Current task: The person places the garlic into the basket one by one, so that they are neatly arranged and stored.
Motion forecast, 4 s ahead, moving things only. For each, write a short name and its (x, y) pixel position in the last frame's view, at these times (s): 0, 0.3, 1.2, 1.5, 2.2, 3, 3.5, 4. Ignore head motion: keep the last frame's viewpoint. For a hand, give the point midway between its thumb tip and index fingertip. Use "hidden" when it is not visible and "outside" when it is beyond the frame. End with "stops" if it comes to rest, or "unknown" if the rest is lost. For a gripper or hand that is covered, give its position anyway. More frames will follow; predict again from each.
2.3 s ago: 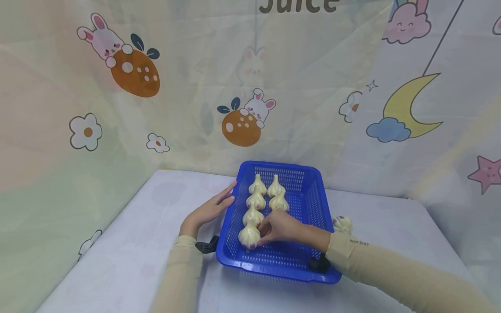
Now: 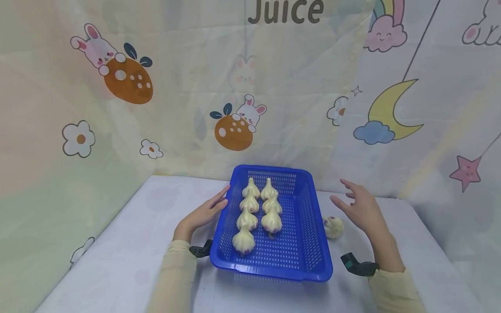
right hand: (339, 188) (339, 192) (334, 212) (334, 216) (334, 223) (336, 224) (340, 222) (343, 225)

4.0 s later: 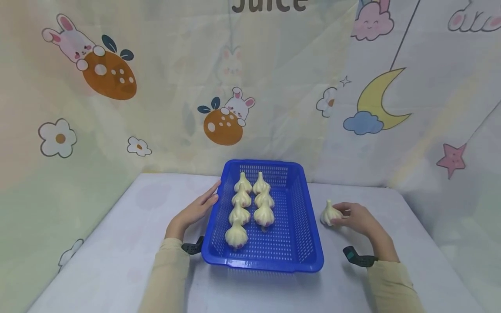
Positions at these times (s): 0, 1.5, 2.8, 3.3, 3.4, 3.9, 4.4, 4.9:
white garlic bulb: (330, 216) (331, 214) (329, 202) (328, 199) (326, 199) (317, 201) (303, 208) (289, 217)
right hand: (335, 217) (336, 216) (336, 203) (334, 200) (334, 200) (325, 202) (308, 208) (294, 217)

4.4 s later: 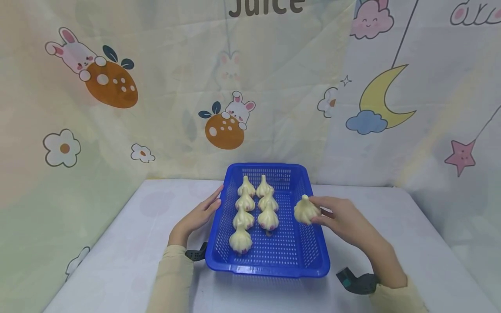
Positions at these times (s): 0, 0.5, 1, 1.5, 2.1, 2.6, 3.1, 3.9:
white garlic bulb: (306, 210) (292, 220) (281, 228) (274, 236) (273, 245) (275, 246) (275, 244) (267, 241)
right hand: (312, 211) (298, 220) (286, 229) (278, 236) (276, 245) (279, 248) (281, 247) (272, 244)

